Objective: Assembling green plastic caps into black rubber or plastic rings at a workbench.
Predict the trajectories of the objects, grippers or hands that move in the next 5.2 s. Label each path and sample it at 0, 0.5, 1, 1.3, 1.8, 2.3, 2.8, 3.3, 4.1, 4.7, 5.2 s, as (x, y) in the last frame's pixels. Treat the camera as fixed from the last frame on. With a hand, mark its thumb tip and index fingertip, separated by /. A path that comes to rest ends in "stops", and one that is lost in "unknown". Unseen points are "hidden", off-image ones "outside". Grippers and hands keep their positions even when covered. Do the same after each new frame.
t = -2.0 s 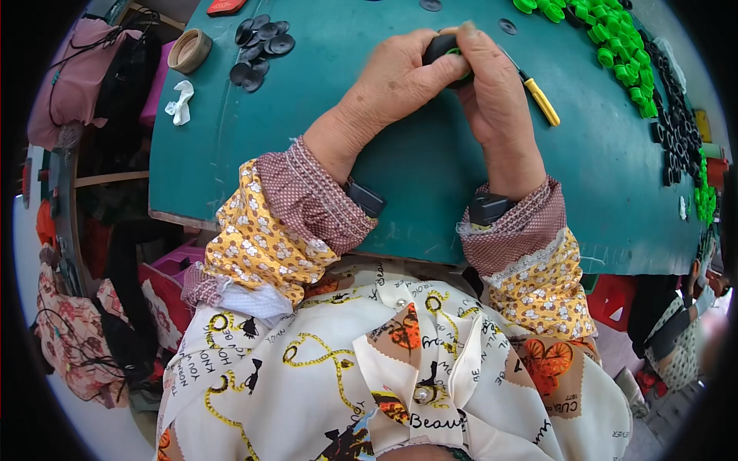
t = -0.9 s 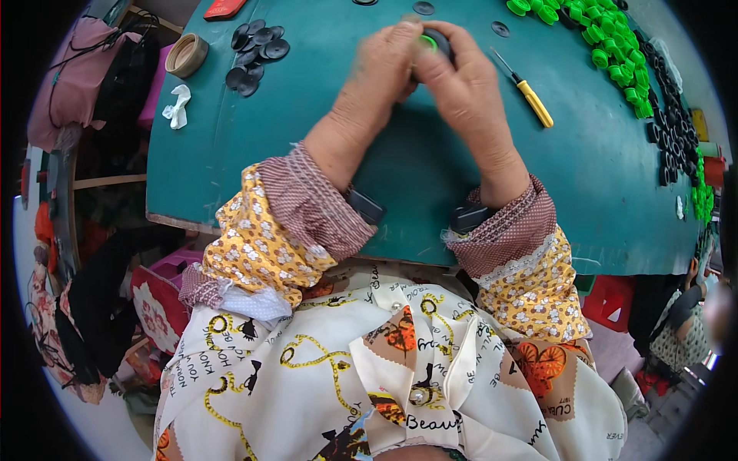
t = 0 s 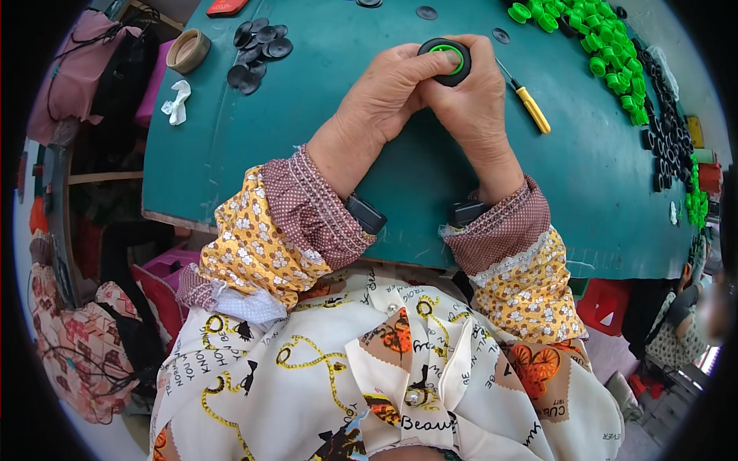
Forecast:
black toy wheel with green spoked hub: (444, 61) (435, 65) (419, 63) (431, 64) (430, 67) (425, 73) (426, 67) (423, 64) (450, 65) (437, 66) (420, 53)
left hand: (451, 58)/(457, 54) (436, 59)/(437, 42) (417, 50)/(423, 24) (436, 52)/(429, 32) (437, 52)/(446, 41) (444, 53)/(449, 46) (427, 30)/(435, 41) (433, 31)/(432, 40) (464, 88)/(459, 43) (454, 101)/(445, 48) (405, 27)/(424, 35)
right hand: (414, 77)/(444, 41) (410, 85)/(440, 45) (398, 92)/(429, 41) (412, 79)/(444, 47) (406, 79)/(429, 45) (403, 86)/(429, 53) (436, 48)/(424, 54) (450, 45)/(433, 68) (477, 33)/(449, 62) (465, 38)/(432, 68) (452, 42)/(429, 67)

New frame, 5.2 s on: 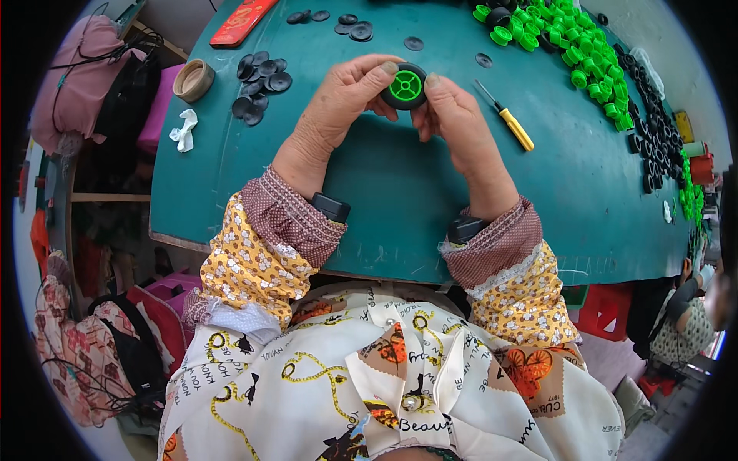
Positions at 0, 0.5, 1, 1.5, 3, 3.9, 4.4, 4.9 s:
black toy wheel with green spoked hub: (404, 86) (404, 89) (407, 80) (400, 97) (413, 104) (395, 102) (400, 105) (393, 109)
left hand: (389, 63)/(407, 68) (386, 67)/(402, 71) (404, 83)/(408, 82) (408, 87)/(407, 97) (428, 114)/(421, 109) (400, 81)/(416, 88) (383, 62)/(409, 80) (374, 61)/(399, 75)
right hand: (432, 74)/(413, 99) (432, 73)/(412, 99) (437, 71)/(422, 97) (420, 86)/(413, 104) (432, 76)/(412, 96) (380, 127)/(402, 75) (371, 129)/(400, 73) (371, 138)/(397, 75)

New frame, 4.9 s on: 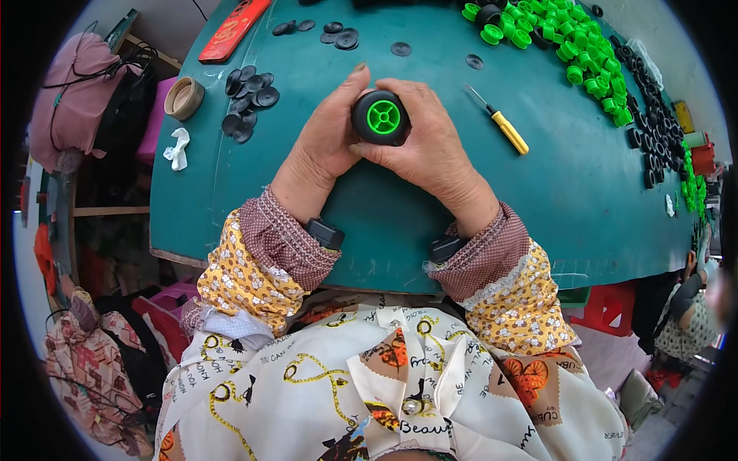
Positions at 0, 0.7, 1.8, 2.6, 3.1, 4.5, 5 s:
black toy wheel with green spoked hub: (382, 118) (366, 114) (386, 127) (385, 121) (632, 222) hidden hidden
green plastic hub cap: (520, 38) (520, 38) (520, 38) (520, 38) (520, 38) (520, 38) (502, 29)
left hand: (360, 69)/(387, 82) (354, 78)/(375, 89) (378, 88)/(398, 91) (384, 84)/(405, 92) (389, 93)/(391, 109) (397, 107)/(399, 119) (402, 114)/(405, 129)
right hand: (360, 149)/(383, 83) (359, 149)/(376, 81) (368, 151)/(378, 86) (362, 146)/(379, 81) (610, 208)/(637, 200) (560, 69)/(563, 63) (506, 41)/(517, 31)

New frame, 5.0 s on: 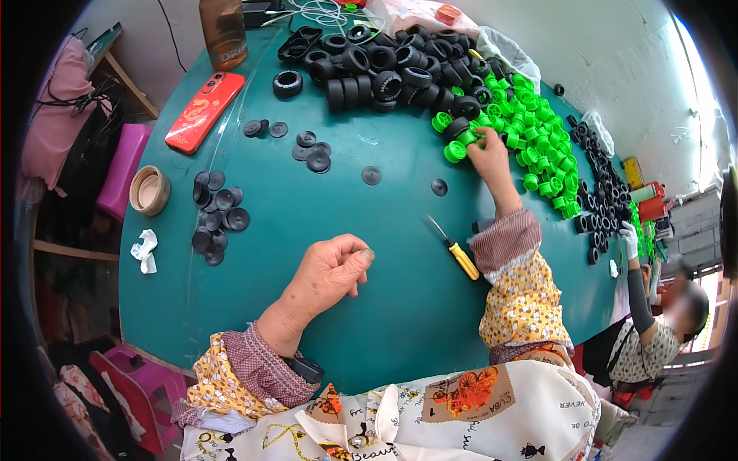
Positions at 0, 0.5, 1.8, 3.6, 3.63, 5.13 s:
black rubber tire with white lettering: (457, 128) (438, 118) (364, 283) (363, 284) (361, 283) (339, 247)
green plastic hub cap: (468, 137) hidden hidden (370, 267) (369, 267) hidden
left hand: (370, 252)/(371, 261) (374, 249)/(374, 256) (376, 279)/(372, 233) (366, 233)/(384, 227) (365, 232)/(383, 227) (366, 234)/(349, 203)
right hand: (469, 145)/(481, 132) (445, 121)/(444, 105) (400, 224)/(406, 218) (386, 212)/(377, 218) (384, 212)/(376, 218) (375, 223)/(352, 227)

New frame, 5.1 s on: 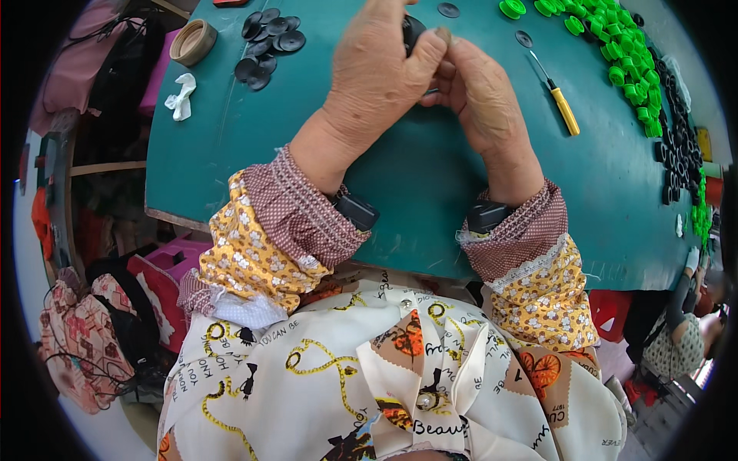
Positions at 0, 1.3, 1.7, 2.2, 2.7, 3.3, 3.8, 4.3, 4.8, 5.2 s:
black rubber tire with white lettering: (414, 38) (438, 68) (443, 75) (454, 71) (448, 65) (461, 79) (457, 66) (466, 80) (454, 60) (466, 74)
green plastic hub cap: hidden (440, 70) (449, 80) (461, 76) (454, 69) (469, 87) (462, 66) (473, 86) (462, 65) (472, 79)
left hand: (447, 38)/(425, 10) (466, 80)/(455, 82) (473, 97)/(470, 94) (480, 87)/(476, 71) (472, 79)/(469, 80) (484, 102)/(485, 93) (477, 66)/(474, 67) (486, 102)/(484, 96) (466, 56)/(470, 58) (491, 91)/(486, 83)
right hand: (457, 34)/(427, 46) (461, 60)/(447, 44) (468, 56)/(442, 52) (485, 50)/(453, 54) (484, 51)/(449, 53) (491, 55)/(453, 63) (499, 53)/(463, 49) (494, 59)/(458, 60) (501, 55)/(469, 50) (502, 54)/(465, 60)

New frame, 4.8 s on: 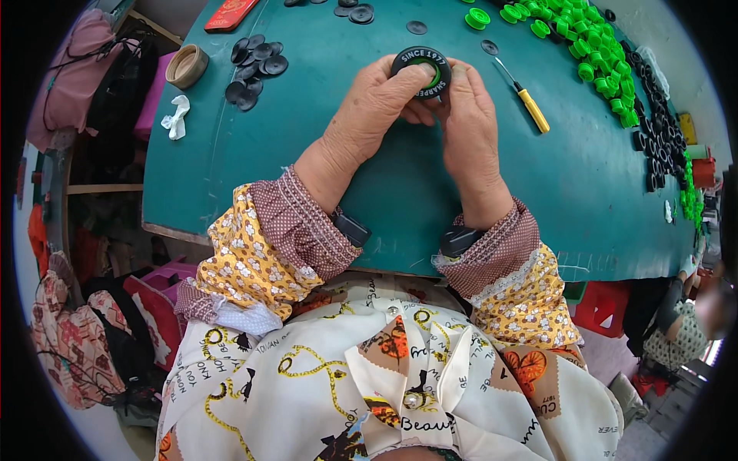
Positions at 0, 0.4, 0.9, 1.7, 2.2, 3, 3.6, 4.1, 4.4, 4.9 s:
black rubber tire with white lettering: (420, 73) (431, 84) (435, 79) (434, 84) (428, 81) (414, 82) (427, 84) (431, 89) (433, 78) (425, 84)
green plastic hub cap: (427, 76) (437, 88) (441, 83) (443, 89) (436, 86) (422, 87) (434, 90) (440, 97) (442, 81) (429, 88)
left hand: (428, 67)/(435, 70) (454, 97)/(452, 91) (451, 90)/(448, 87) (454, 106)/(455, 113) (448, 98)/(458, 89) (436, 102)/(435, 106) (449, 103)/(449, 108) (448, 111)/(449, 107) (454, 91)/(454, 79) (452, 96)/(443, 108)
right hand: (462, 63)/(434, 62) (463, 62)/(430, 72) (466, 64)/(434, 80) (463, 64)/(432, 77) (460, 64)/(424, 68) (447, 64)/(413, 65) (454, 63)/(424, 71) (457, 65)/(429, 75) (466, 60)/(431, 67) (441, 66)/(420, 71)

